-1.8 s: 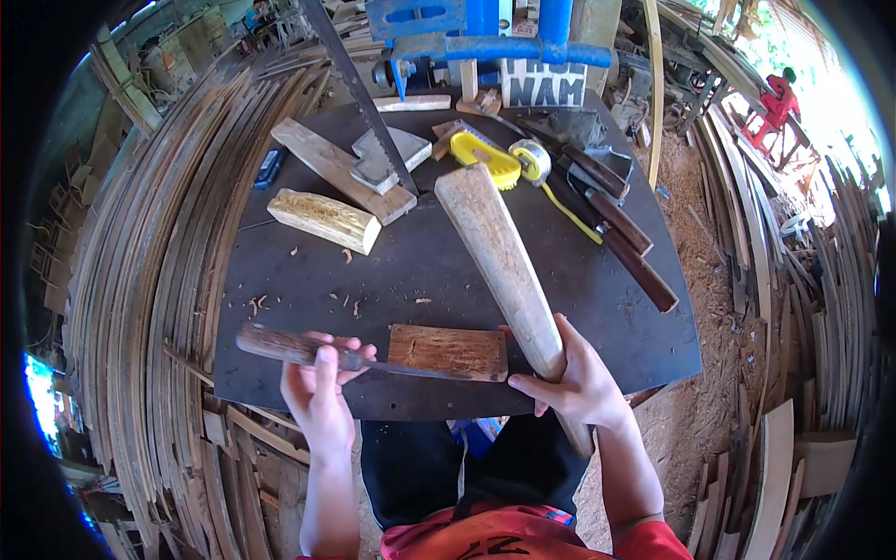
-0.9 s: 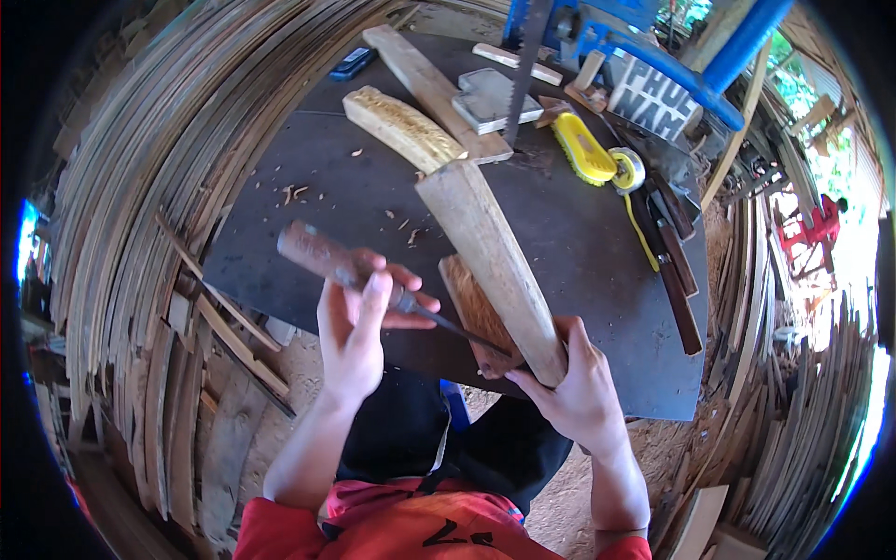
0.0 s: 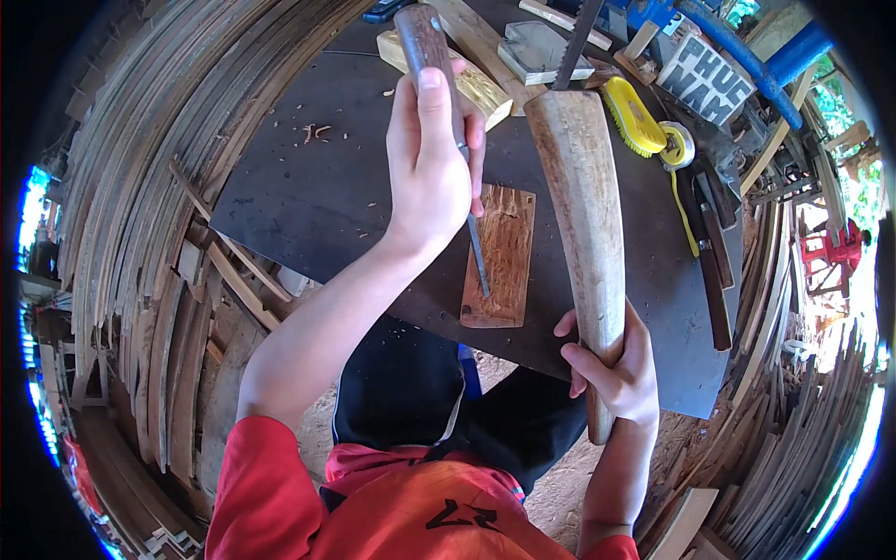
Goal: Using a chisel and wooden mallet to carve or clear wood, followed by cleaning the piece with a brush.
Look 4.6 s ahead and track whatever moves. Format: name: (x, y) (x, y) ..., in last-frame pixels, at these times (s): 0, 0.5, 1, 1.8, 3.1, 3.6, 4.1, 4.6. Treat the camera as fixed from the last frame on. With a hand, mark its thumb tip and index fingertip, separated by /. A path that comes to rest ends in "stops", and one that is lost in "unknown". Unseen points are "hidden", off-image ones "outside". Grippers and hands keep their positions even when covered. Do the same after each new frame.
wooden-handled chisel: (455, 140) (453, 142) (485, 139) (474, 167) (474, 173) (474, 178) (499, 166) (491, 169)
long wooden club mallet: (591, 252) (588, 252) (590, 251) (585, 248) (564, 261) (564, 258) (700, 217) (743, 85)
reddish-brown carved wood block: (498, 258) (498, 258) (498, 258) (498, 258) (514, 279) stops
left hand: (426, 70)/(465, 64) (427, 74)/(460, 58) (474, 71)/(507, 58) (459, 93)/(482, 100) (452, 107)/(482, 105) (455, 118)/(483, 116) (491, 111)/(513, 105) (489, 108)/(512, 107)
right hand: (566, 349)/(580, 298) (567, 351)/(579, 294) (567, 351)/(580, 298) (534, 354)/(584, 309) (527, 346)/(580, 296) (537, 340)/(582, 298) (686, 319)/(714, 273) (769, 218)/(787, 152)

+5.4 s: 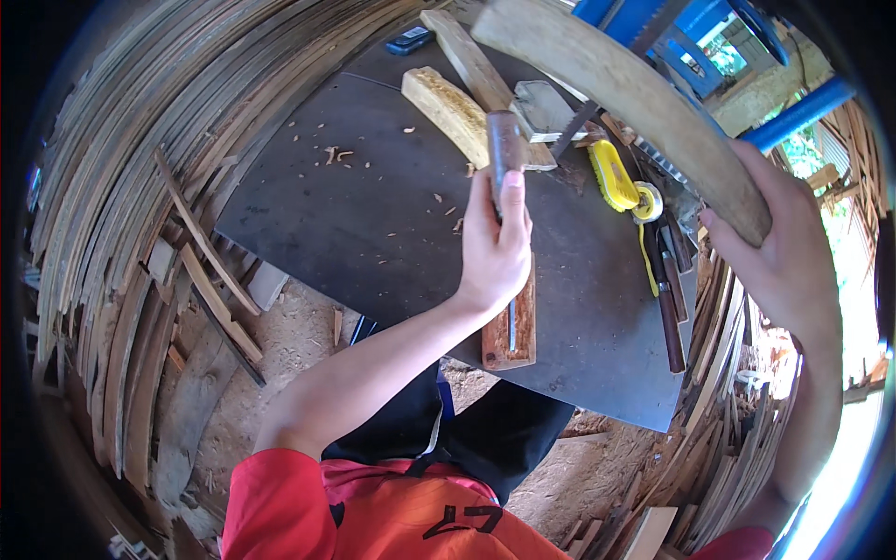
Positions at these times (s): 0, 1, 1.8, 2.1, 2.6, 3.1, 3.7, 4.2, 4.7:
wooden-handled chisel: (507, 218) (520, 219) (519, 221) (521, 223) (521, 231) (497, 224) (501, 223) (498, 223) (508, 225)
long wooden club mallet: (669, 126) (673, 137) (642, 109) (637, 86) (642, 76) (696, 109) (625, 295) (660, 196) (618, 113)
left hand: (509, 172)/(525, 174) (525, 177)/(535, 179) (532, 184)/(535, 196) (535, 187)/(536, 199) (534, 191)/(537, 199) (491, 171)/(510, 179) (501, 168)/(512, 176) (502, 171)/(514, 181) (511, 175)/(521, 182)
right hand: (719, 216)/(728, 140) (715, 226)/(724, 161) (718, 162)/(699, 97) (723, 152)/(704, 88) (742, 142)/(715, 76) (723, 203)/(739, 162) (613, 368)/(624, 340) (661, 290)/(695, 240) (662, 160)/(675, 151)

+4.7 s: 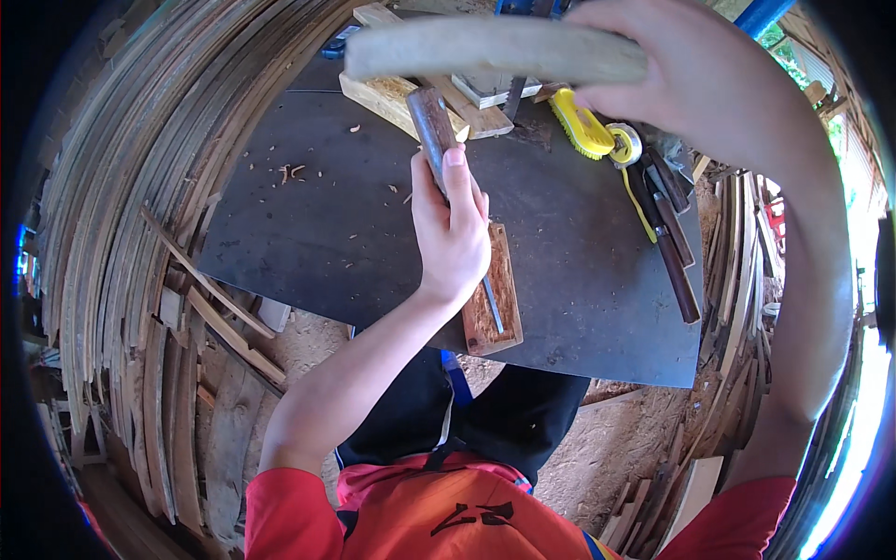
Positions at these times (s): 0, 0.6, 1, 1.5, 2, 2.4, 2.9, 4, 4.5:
wooden-handled chisel: (458, 200) (449, 204) (366, 189) (454, 136) (482, 135) (459, 134) (465, 136) (470, 124) (477, 122)
long wooden club mallet: (525, 48) (533, 32) (610, 242) (593, 295) (598, 295) (600, 294) (601, 294) (597, 293) (715, 95)
left hand: (444, 149)/(464, 153) (438, 153)/(463, 153) (323, 129)/(370, 122) (436, 73)/(471, 80) (442, 75)/(505, 108) (413, 74)/(478, 99) (401, 89)/(476, 100) (445, 98)/(490, 125) (469, 100)/(496, 142)
right hand: (589, 84)/(610, 72) (608, 99)/(607, 37) (635, 326)/(636, 301) (604, 356)/(596, 333) (603, 363)/(597, 341) (605, 363)/(597, 341) (606, 364)/(597, 332) (603, 363)/(598, 341) (728, 233)/(773, 173)

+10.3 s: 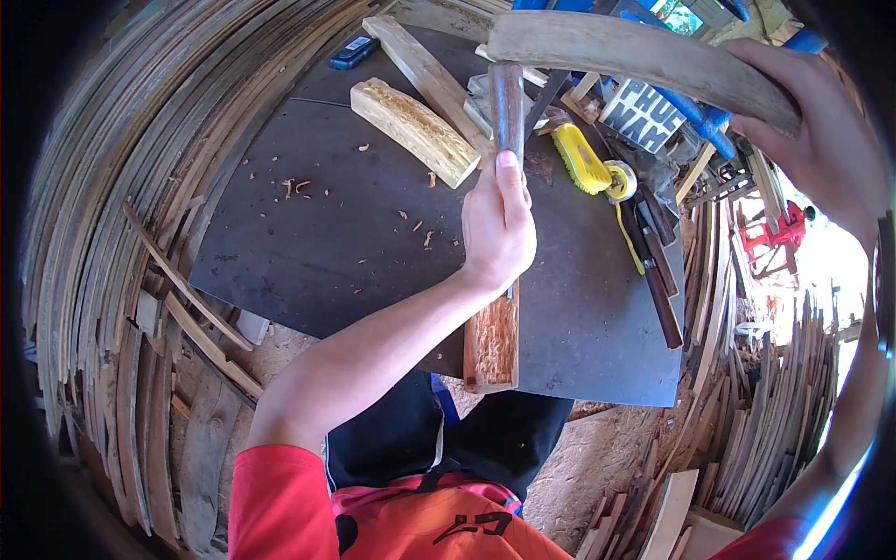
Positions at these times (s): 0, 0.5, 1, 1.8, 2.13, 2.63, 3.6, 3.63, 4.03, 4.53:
wooden-handled chisel: (508, 168) (520, 175) (549, 180) (540, 183) (539, 177) (543, 181) (552, 191) (552, 190) (555, 194) (542, 182)
long wooden club mallet: hidden hidden hidden (683, 86) (690, 76) (681, 66) (697, 83) (699, 81) (700, 100) (704, 103)
left hand: (508, 155)/(526, 186) (514, 159)/(526, 190) (545, 174)/(552, 204) (540, 173)/(547, 207) (536, 168)/(542, 210) (543, 175)/(548, 213) (554, 182)/(551, 217) (556, 183)/(552, 218) (557, 184)/(553, 224) (539, 173)/(546, 212)

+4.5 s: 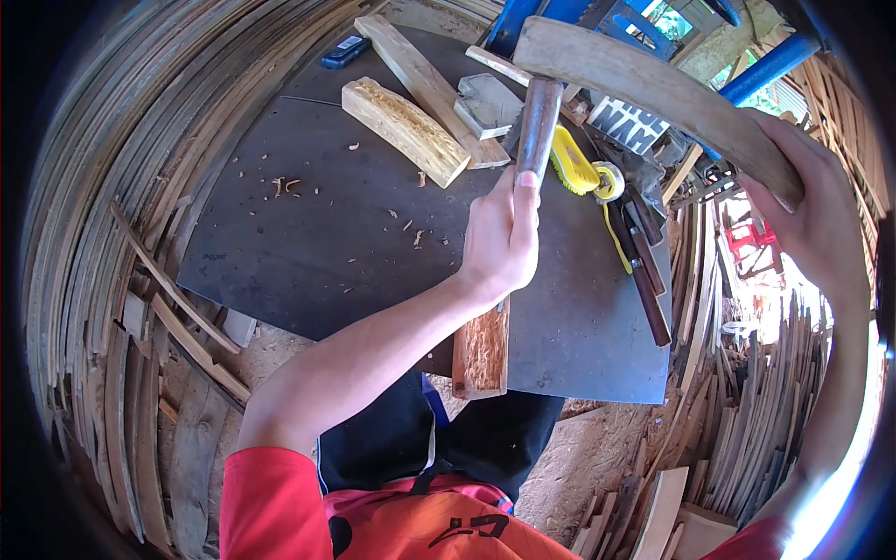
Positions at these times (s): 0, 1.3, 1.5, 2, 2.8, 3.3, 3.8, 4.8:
wooden-handled chisel: (528, 179) (562, 203) (544, 191) (544, 189) (315, 275) (314, 180) (339, 195) (339, 195)
long wooden club mallet: (689, 101) (697, 120) (694, 124) (705, 186) (592, 276) stops
reddish-brown carved wood block: (482, 339) (482, 339) (482, 339) (482, 339) (482, 339) (482, 339) (482, 339) (458, 333)
yellow scrub brush: (571, 161) (571, 161) (571, 161) (571, 161) (571, 161) (566, 153) (574, 161) (496, 323)
left hand: (524, 171)/(531, 209) (556, 195)/(551, 234) (544, 186)/(543, 226) (536, 184)/(539, 223) (341, 268)/(304, 281) (340, 179)/(312, 176) (413, 276)/(379, 232) (474, 386)/(432, 352)
right hand: (759, 175)/(758, 113) (760, 193)/(758, 133) (758, 199)/(757, 139) (731, 281)/(755, 230) (590, 317)/(607, 293) (562, 180)/(585, 156) (563, 192)/(582, 161) (506, 353)/(505, 311)

